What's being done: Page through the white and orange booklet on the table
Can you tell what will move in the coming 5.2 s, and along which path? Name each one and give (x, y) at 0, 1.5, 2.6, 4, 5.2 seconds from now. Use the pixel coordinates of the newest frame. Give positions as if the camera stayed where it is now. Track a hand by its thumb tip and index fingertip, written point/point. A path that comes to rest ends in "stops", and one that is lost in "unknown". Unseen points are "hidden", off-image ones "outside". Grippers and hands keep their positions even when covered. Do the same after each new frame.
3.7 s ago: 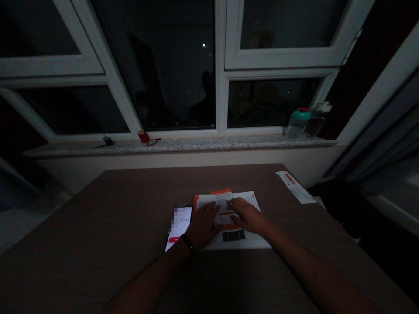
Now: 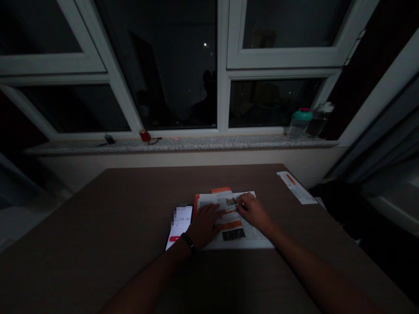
small pink and black tool: (240, 203) (242, 204) (243, 207) (236, 211) (236, 206)
left hand: (222, 225)/(226, 212) (223, 227)/(226, 214) (220, 225)/(225, 213) (223, 224)/(226, 212) (230, 236)/(226, 211)
right hand: (239, 206)/(238, 206) (238, 208)/(238, 203) (240, 218)/(237, 207) (233, 217)/(234, 209) (234, 211)/(234, 203)

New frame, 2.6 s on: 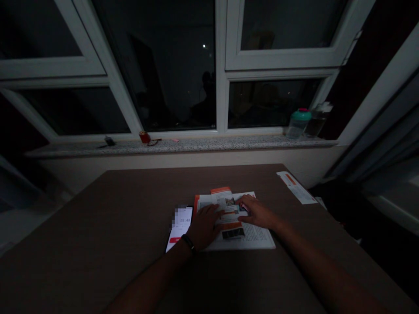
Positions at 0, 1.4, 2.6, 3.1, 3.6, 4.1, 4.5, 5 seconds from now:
small pink and black tool: (244, 208) (236, 211) (237, 206) (235, 205) (234, 213) (233, 218) (234, 216) (235, 213)
left hand: (221, 226)/(225, 213) (224, 225)/(227, 213) (231, 237)/(226, 212) (230, 234)/(224, 211) (230, 234)/(226, 211) (228, 234)/(226, 212) (229, 235)/(226, 212) (224, 229)/(226, 212)
right hand: (241, 219)/(237, 207) (234, 218)/(234, 210) (235, 212)/(234, 204) (232, 210)/(232, 203) (232, 220)/(232, 213) (232, 226)/(232, 217) (232, 225)/(232, 216) (233, 220)/(233, 213)

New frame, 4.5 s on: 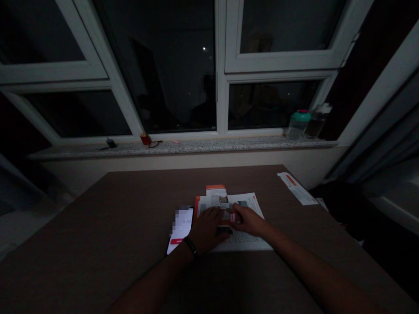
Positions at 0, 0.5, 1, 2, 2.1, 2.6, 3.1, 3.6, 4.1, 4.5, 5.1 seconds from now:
small pink and black tool: (234, 217) (235, 214) (237, 209) (239, 208) (239, 209) (235, 216) (234, 218) (237, 210) (235, 211) (236, 216) (236, 212)
left hand: (229, 236)/(226, 213) (225, 230)/(226, 213) (224, 231)/(226, 212) (223, 231)/(228, 216) (223, 229)/(227, 217) (222, 227)/(228, 215) unknown
right hand: (232, 226)/(233, 217) (233, 221)/(234, 214) (235, 215)/(234, 208) (236, 213)/(234, 206) (237, 214)/(234, 206) (235, 222)/(229, 213) (235, 224)/(229, 215) (234, 216)/(234, 208) (233, 218)/(233, 209) (233, 218)/(235, 217) (235, 215)/(237, 215)

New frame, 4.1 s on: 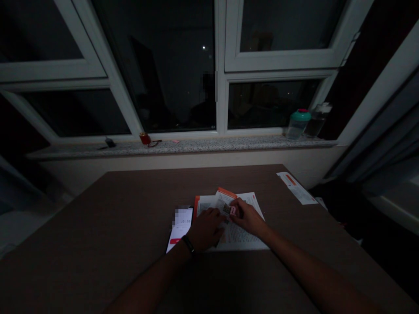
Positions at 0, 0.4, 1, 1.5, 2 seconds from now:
right hand: (232, 217)/(232, 208) (232, 217)/(235, 217) (234, 214)/(237, 215) (236, 210)/(240, 211) (235, 211)/(239, 212)

